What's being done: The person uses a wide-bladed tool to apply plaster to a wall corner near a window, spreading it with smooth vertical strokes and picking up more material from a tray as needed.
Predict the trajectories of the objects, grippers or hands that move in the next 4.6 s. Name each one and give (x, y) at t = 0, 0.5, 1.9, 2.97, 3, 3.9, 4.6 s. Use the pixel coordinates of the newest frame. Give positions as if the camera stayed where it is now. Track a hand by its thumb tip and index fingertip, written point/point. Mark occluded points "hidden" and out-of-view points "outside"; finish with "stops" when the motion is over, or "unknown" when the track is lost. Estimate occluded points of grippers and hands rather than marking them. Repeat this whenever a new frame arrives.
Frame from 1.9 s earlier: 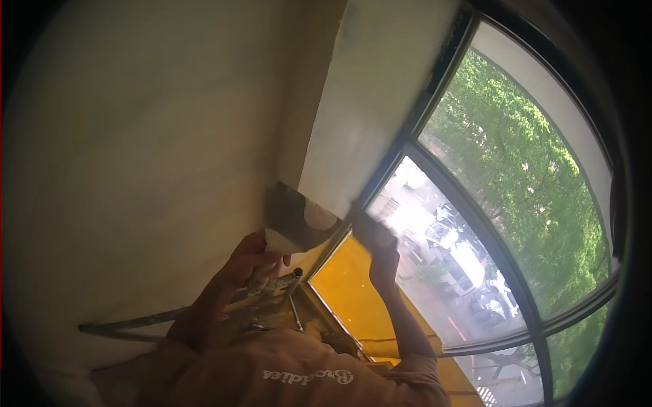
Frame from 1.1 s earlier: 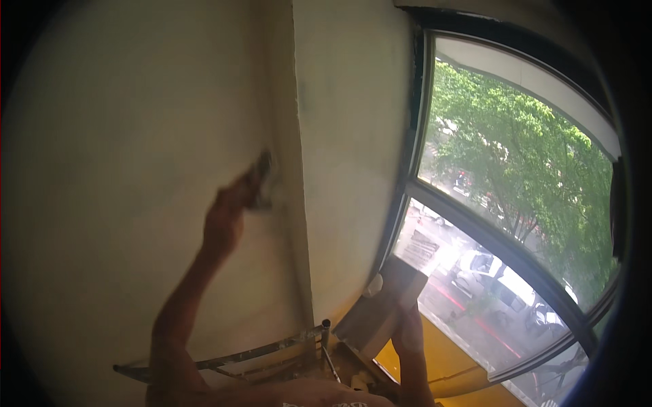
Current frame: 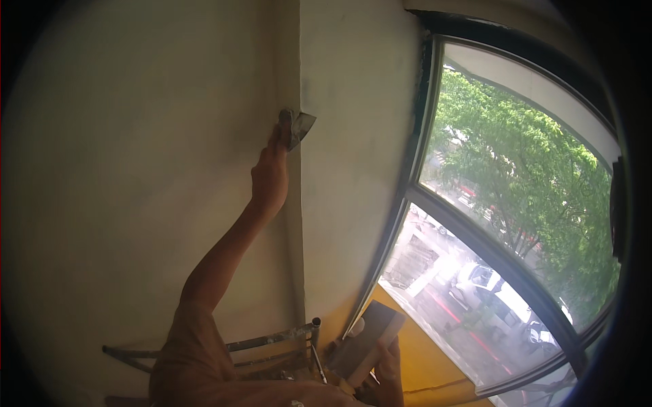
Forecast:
putty knife with white handle: (294, 135) (297, 215) (307, 314) (311, 318) (308, 314) (306, 3) (290, 37)
wide rectangular plastering blade: (366, 343) (359, 348) (351, 316) (353, 303) (336, 309) (333, 335) (339, 335)
left hand: (279, 153)/(286, 119) (284, 228)/(287, 201) (291, 326)/(299, 323) (296, 330)/(300, 329) (298, 329)/(301, 329) (291, 24)/outside (277, 64)/(278, 28)
right hand: (379, 338)/(386, 324) (373, 342)/(377, 328) (360, 330)/(357, 314) (364, 315)/(358, 300) (355, 319)/(343, 305) (336, 338)/(341, 321) (342, 341)/(349, 321)

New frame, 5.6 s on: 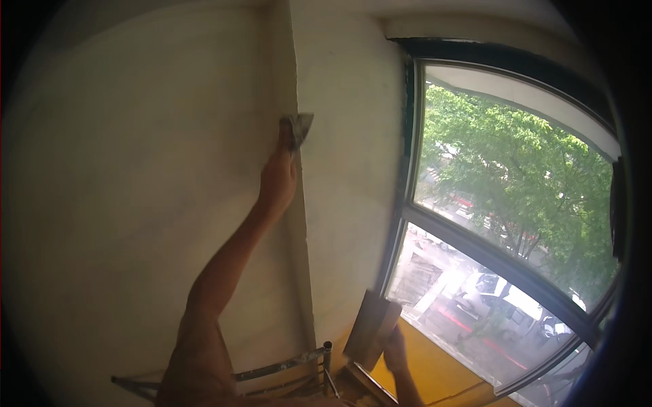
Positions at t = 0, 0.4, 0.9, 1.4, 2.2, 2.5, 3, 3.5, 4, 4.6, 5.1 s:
putty knife with white handle: (297, 134) (265, 215) (281, 298) (296, 295) (308, 289) (287, 261) (246, 203) (295, 49) (296, 163) (306, 263) (290, 314)
wide rectangular plastering blade: (373, 329) (335, 47) (333, 79) (360, 186) (356, 322) (329, 328) (367, 328) (353, 344) (356, 353) (357, 368) (360, 360)
left hand: (287, 156)/(287, 120) (279, 228)/(280, 223) (282, 312)/(286, 309) (283, 301)/(291, 294) (306, 305)/(309, 293) (312, 322)/(324, 301) (248, 208)/(246, 185) (282, 77)/(287, 45) (290, 187)/(291, 152) (302, 276)/(300, 252) (291, 318)/(288, 302)
right hand: (380, 334)/(383, 317) (367, 66)/(342, 38) (350, 104)/(327, 72) (364, 202)/(353, 178) (374, 322)/(373, 307) (355, 324)/(345, 319) (390, 328)/(385, 314) (371, 344)/(367, 328) (373, 353)/(370, 336) (376, 366)/(371, 352) (377, 358)/(374, 347)

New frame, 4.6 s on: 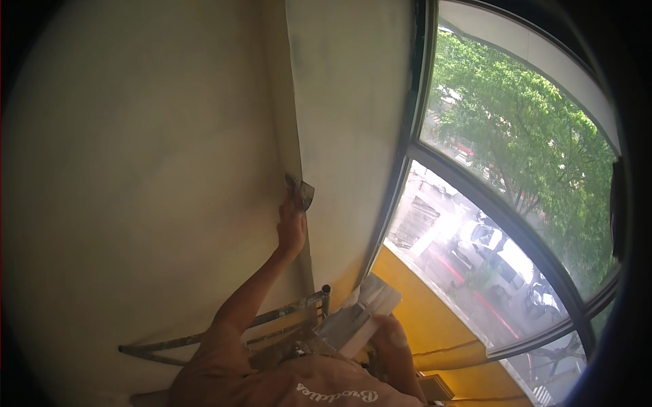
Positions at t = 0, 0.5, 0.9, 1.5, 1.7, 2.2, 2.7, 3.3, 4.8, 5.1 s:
putty knife with white handle: (304, 198) (288, 255) (307, 280) (324, 296) (323, 279) (306, 273) (238, 300) (252, 297) (282, 270) (325, 272)
wide rectangular plastering blade: (358, 315) (361, 305) (359, 291) (365, 302) (385, 297) (353, 290) (327, 270) (340, 265) (393, 145) (359, 253)
left hand: (299, 213)/(297, 187) (289, 260)/(285, 242) (302, 298)/(304, 285) (318, 305)/(322, 300) (317, 291)/(321, 283) (286, 277)/(302, 265) (234, 310)/(237, 296) (247, 304)/(245, 301) (273, 277)/(278, 277) (302, 270)/(309, 276)
right hand: (377, 314)/(372, 298) (378, 305)/(375, 292) (370, 297)/(370, 280) (376, 313)/(367, 300) (380, 310)/(384, 293) (366, 294)/(366, 279) (330, 263)/(336, 256) (347, 255)/(353, 249) (414, 124)/(413, 120) (364, 272)/(364, 251)

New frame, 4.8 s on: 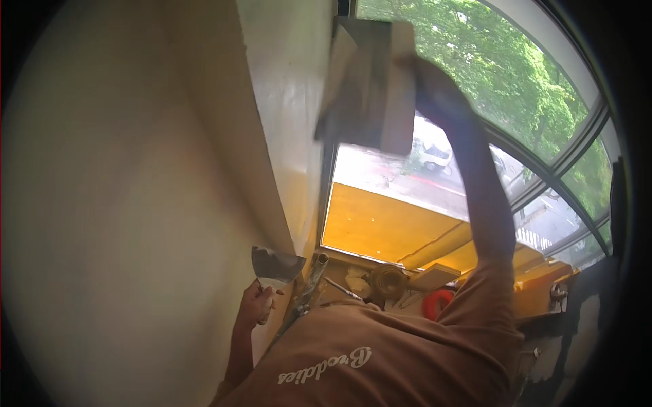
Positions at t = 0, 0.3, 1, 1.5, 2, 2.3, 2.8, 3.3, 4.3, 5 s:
putty knife with white handle: (274, 274) (326, 252) (365, 233) (283, 287) (265, 314) (264, 297) (271, 294) (272, 314) (283, 321) (300, 295)
wide rectangular plastering blade: (369, 86) (371, 221) (396, 246) (345, 230) (304, 227) (299, 194) (331, 215) (313, 197) (314, 198) (287, 81)
left hand: (272, 287)/(275, 283) (305, 265)/(312, 264) (362, 236)/(364, 221) (281, 302)/(279, 283) (267, 328)/(263, 324) (264, 311)/(260, 306) (272, 306)/(269, 305) (274, 325)/(269, 326) (287, 331)/(282, 332) (304, 306)/(299, 304)
right hand: (397, 58)/(383, 51) (385, 236)/(377, 216) (416, 233)/(404, 223) (351, 222)/(352, 210) (304, 217)/(314, 207) (296, 192)/(309, 178) (336, 209)/(339, 201) (312, 188)/(319, 184) (314, 186)/(317, 185) (292, 49)/(292, 57)

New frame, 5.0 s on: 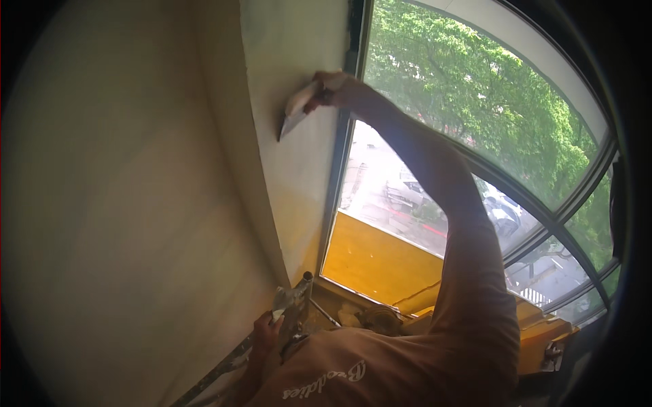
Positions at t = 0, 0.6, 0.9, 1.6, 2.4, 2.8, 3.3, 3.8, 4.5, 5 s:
putty knife with white handle: (281, 304) (319, 248) (322, 248) (328, 201) (288, 284) (275, 281) (271, 278) (319, 221) (362, 213) (299, 270)
wide rectangular plastering blade: (304, 105) (388, 191) (373, 248) (370, 239) outside outside outside (361, 228) (391, 247) (378, 33)
left hand: (282, 315)/(278, 312) (298, 258)/(309, 265) (305, 260)/(316, 266) (318, 215)/(322, 197) (294, 304)/(289, 290) (274, 298)/(271, 291) (270, 292)/(268, 287) (313, 242)/(319, 245) (354, 225)/(366, 204) (295, 285)/(293, 279)
right hand: (311, 77)/(312, 85) (399, 210)/(394, 195) (390, 262)/(384, 241) (393, 221)/(377, 209) outside outside outside (392, 237)/(372, 220) (415, 236)/(406, 224) (378, 27)/(389, 19)

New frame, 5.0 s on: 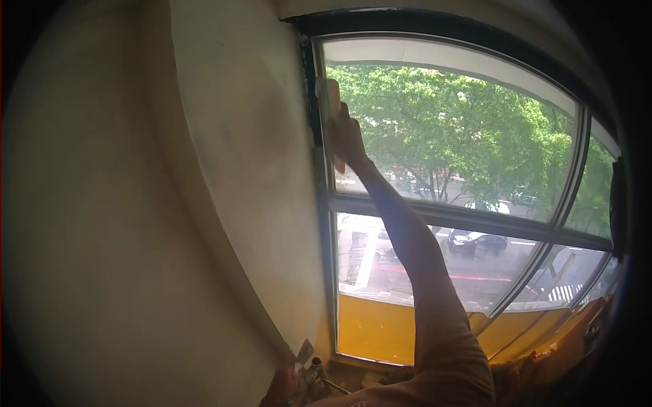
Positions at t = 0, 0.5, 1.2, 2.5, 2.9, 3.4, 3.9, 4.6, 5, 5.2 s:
putty knife with white handle: (304, 357) (299, 364) (329, 338) (279, 371) (251, 399) outside (291, 374) (444, 377) outside outside
wide rectangular plastering blade: (332, 125) (314, 108) (371, 267) (334, 337) (322, 340) (316, 345) (376, 347) outside outside outside
left hand: (302, 371)/(299, 366) (297, 379)/(295, 373) (319, 346)/(324, 350) (277, 383)/(276, 376) outside outside (288, 383)/(289, 384) (430, 386)/(432, 382) outside outside
right hand: (330, 119)/(339, 107) (307, 97)/(317, 84) (375, 278)/(376, 267) (343, 328)/(342, 324) (327, 332)/(328, 329) (316, 339)/(318, 337) (383, 347)/(384, 340) outside outside outside

